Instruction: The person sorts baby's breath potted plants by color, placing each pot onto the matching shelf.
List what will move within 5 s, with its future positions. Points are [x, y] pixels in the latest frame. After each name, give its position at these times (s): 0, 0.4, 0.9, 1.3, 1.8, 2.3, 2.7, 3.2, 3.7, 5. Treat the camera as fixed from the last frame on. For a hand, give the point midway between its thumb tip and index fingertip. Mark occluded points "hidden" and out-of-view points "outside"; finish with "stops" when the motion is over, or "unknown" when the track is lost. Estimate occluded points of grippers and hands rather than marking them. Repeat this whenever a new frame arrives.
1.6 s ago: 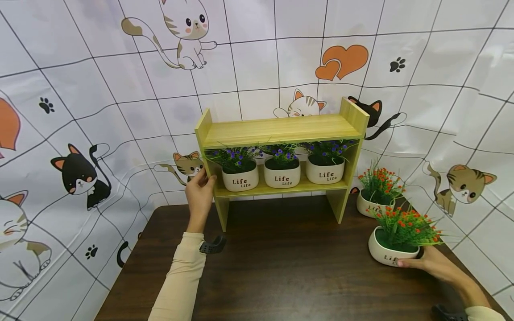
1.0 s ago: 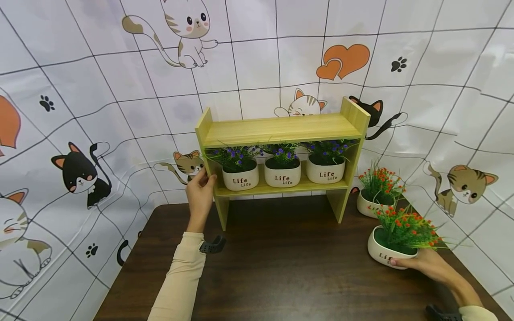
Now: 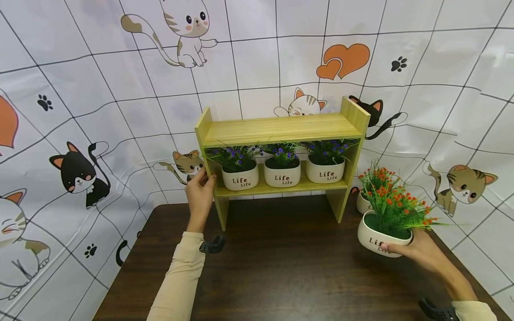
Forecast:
white pot with orange flowers: [389, 224] [380, 210] [368, 182] [340, 166] [318, 147] [303, 123] [289, 111] [269, 101] [259, 99] [257, 103]
right hand: [383, 231] [374, 220] [363, 203] [335, 180] [315, 161] [303, 135] [289, 117] [271, 109] [260, 104] [264, 107]

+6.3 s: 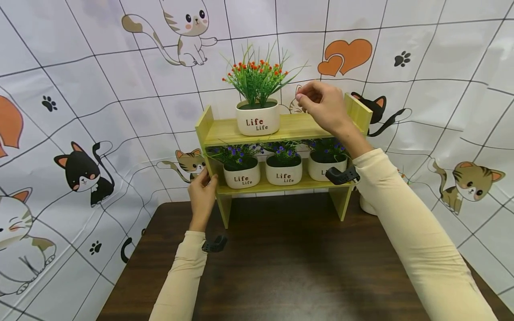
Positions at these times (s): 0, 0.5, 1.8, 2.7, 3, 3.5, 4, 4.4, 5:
white pot with orange flowers: [369, 204] [369, 204] [369, 204] [369, 204] [369, 204] [369, 204] [386, 194] [385, 195] [382, 197]
right hand: [294, 97] [313, 103] [365, 135] [398, 177] [399, 188] [398, 196] [387, 197] [382, 200] [378, 204]

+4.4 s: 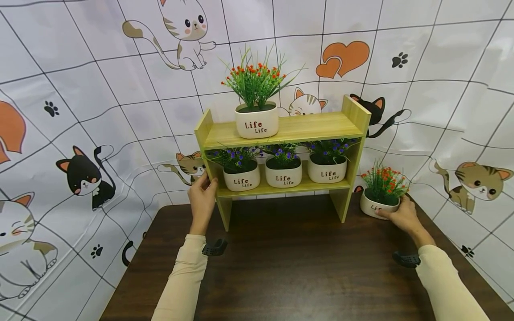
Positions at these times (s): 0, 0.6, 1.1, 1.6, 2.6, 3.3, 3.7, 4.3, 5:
white pot with orange flowers: [381, 196] [378, 200] [378, 201] [380, 201] [389, 184] [395, 169] [394, 162] [392, 146] [366, 130]
right hand: [383, 202] [380, 206] [380, 205] [381, 204] [388, 187] [390, 175] [390, 170] [385, 158] [358, 141]

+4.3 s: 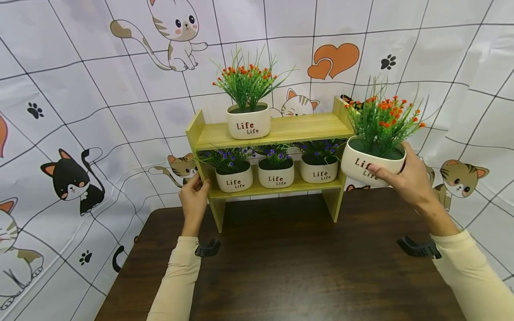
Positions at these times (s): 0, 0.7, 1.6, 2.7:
white pot with orange flowers: [376, 147] [350, 132] [313, 107] [300, 103]
right hand: [374, 157] [348, 141] [314, 112] [306, 106]

